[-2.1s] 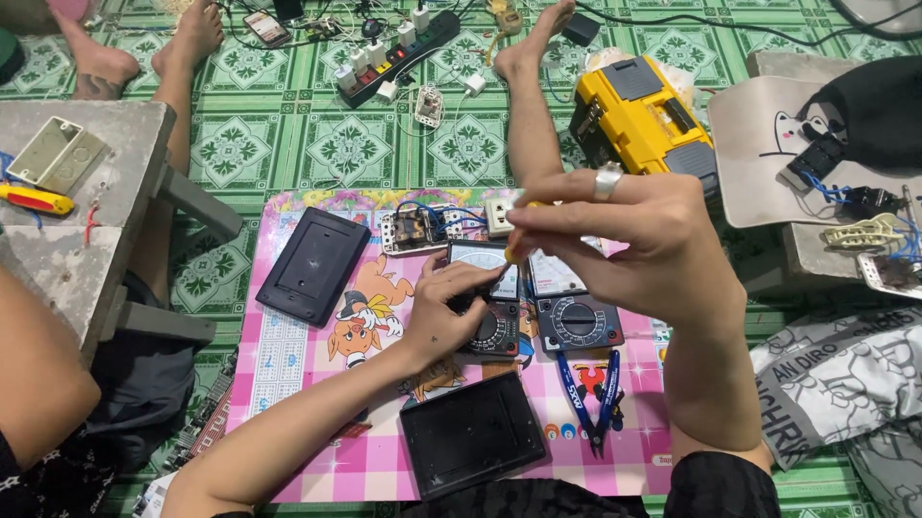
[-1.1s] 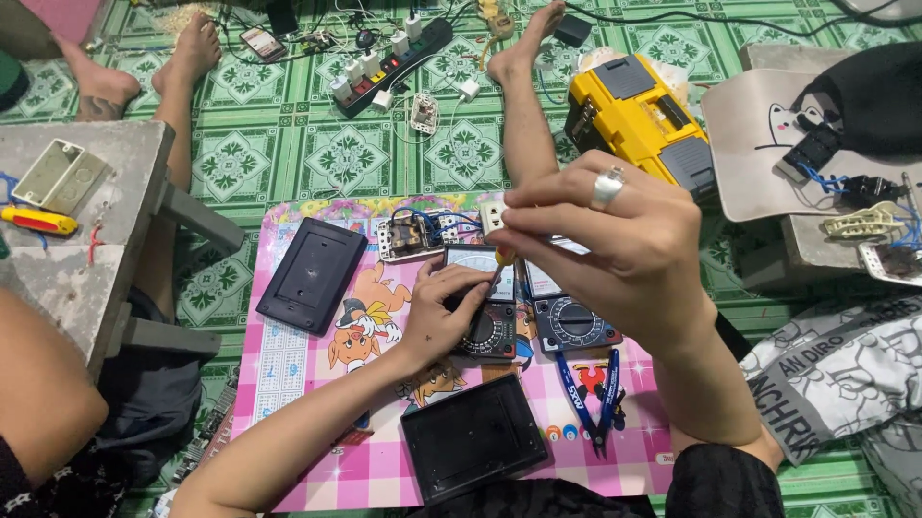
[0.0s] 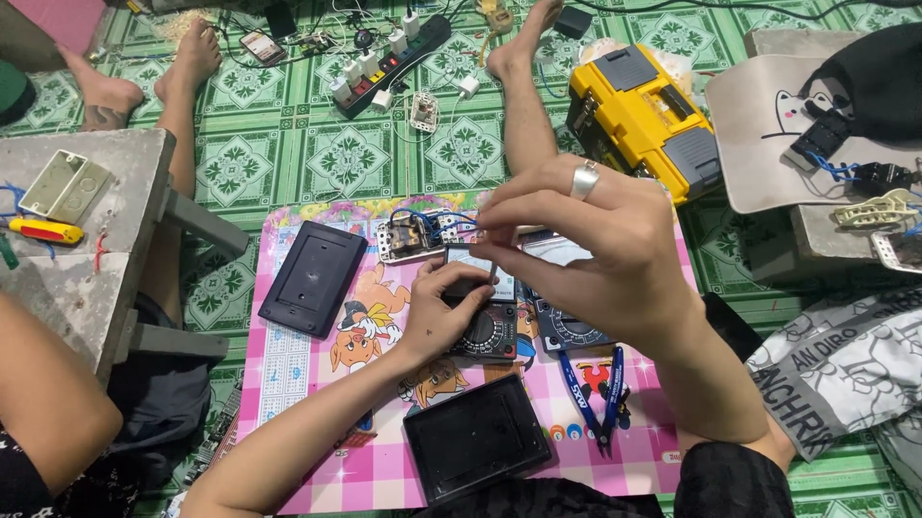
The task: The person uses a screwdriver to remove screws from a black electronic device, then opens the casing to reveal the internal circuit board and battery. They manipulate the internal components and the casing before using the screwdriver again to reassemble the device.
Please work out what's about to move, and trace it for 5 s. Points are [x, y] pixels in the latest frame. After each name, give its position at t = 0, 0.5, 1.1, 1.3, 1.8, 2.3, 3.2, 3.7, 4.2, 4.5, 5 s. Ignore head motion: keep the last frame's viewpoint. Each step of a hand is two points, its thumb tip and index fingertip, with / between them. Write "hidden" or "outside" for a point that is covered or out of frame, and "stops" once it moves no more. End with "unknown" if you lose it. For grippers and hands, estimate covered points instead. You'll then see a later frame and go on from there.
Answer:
yellow and red screwdriver: [497, 250] [490, 244] [489, 250] [497, 245] [496, 246] [506, 250] [656, 218] [632, 222] [621, 224] [628, 223] [637, 224]
left hand: [493, 287]/[491, 282] [491, 288]/[491, 280] [484, 287]/[493, 278] [488, 288]/[491, 279] [494, 294]/[492, 278] [481, 293]/[481, 296] [479, 278]/[481, 280] [475, 281]/[478, 288] [477, 278]/[481, 279] [469, 278]/[480, 283] [467, 282]/[483, 280]
right hand: [467, 240]/[484, 221] [471, 226]/[472, 203] [463, 234]/[467, 211] [485, 229]/[468, 189] [499, 215]/[451, 178] [498, 219]/[470, 182] [656, 173]/[692, 131] [637, 176]/[667, 129] [632, 177]/[662, 129] [636, 175]/[664, 132] [642, 176]/[674, 126]

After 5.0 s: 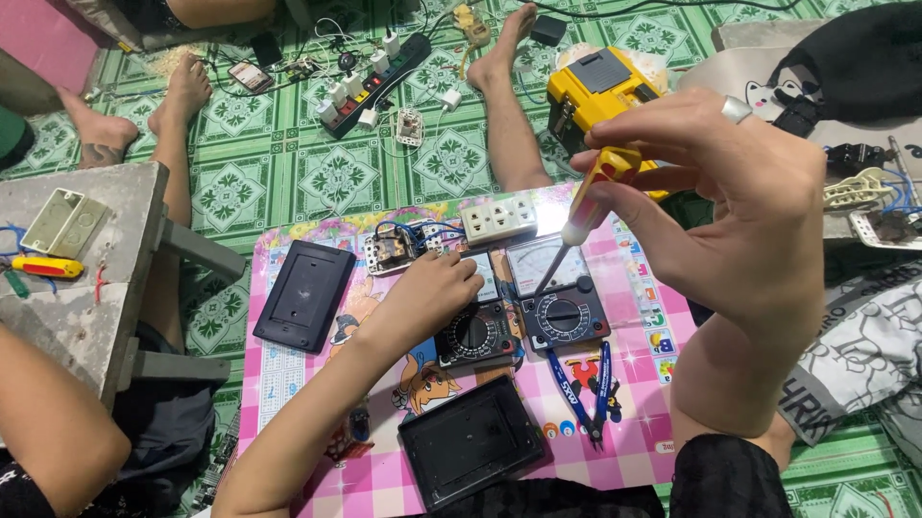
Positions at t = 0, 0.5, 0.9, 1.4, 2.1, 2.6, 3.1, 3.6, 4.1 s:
yellow and red screwdriver: [581, 222] [580, 224] [584, 230] [574, 228] [574, 226] [570, 225] [493, 236] [444, 251] [447, 252]
left hand: [454, 289]/[470, 287] [470, 280]/[471, 282] [456, 289]/[478, 278] [478, 283]/[477, 276] [450, 287]/[462, 292] [452, 297]/[458, 294] [437, 307]/[451, 292] [446, 303]/[451, 300] [446, 304]/[453, 300]
right hand: [583, 177]/[601, 131] [577, 184]/[591, 138] [585, 185]/[596, 139] [590, 181]/[595, 141] [590, 179]/[600, 137] [588, 183]/[602, 136] [493, 216]/[509, 171] [442, 224]/[446, 204] [445, 231]/[448, 204]

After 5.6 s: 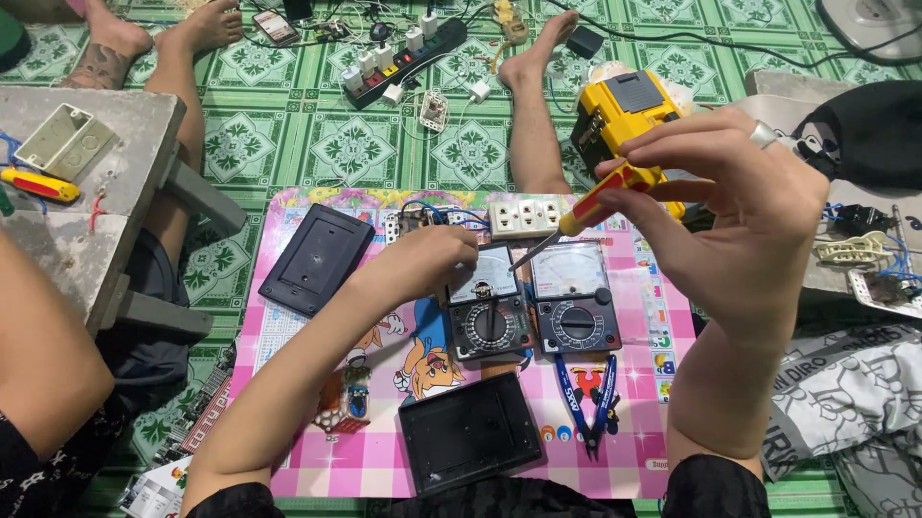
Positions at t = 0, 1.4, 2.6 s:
yellow and red screwdriver: [579, 219] [520, 240] [497, 250]
left hand: [454, 269]/[456, 283] [455, 297]/[464, 285] [454, 288]/[460, 291]
right hand: [599, 185]/[636, 154] [516, 220]/[536, 193] [490, 233]/[504, 209]

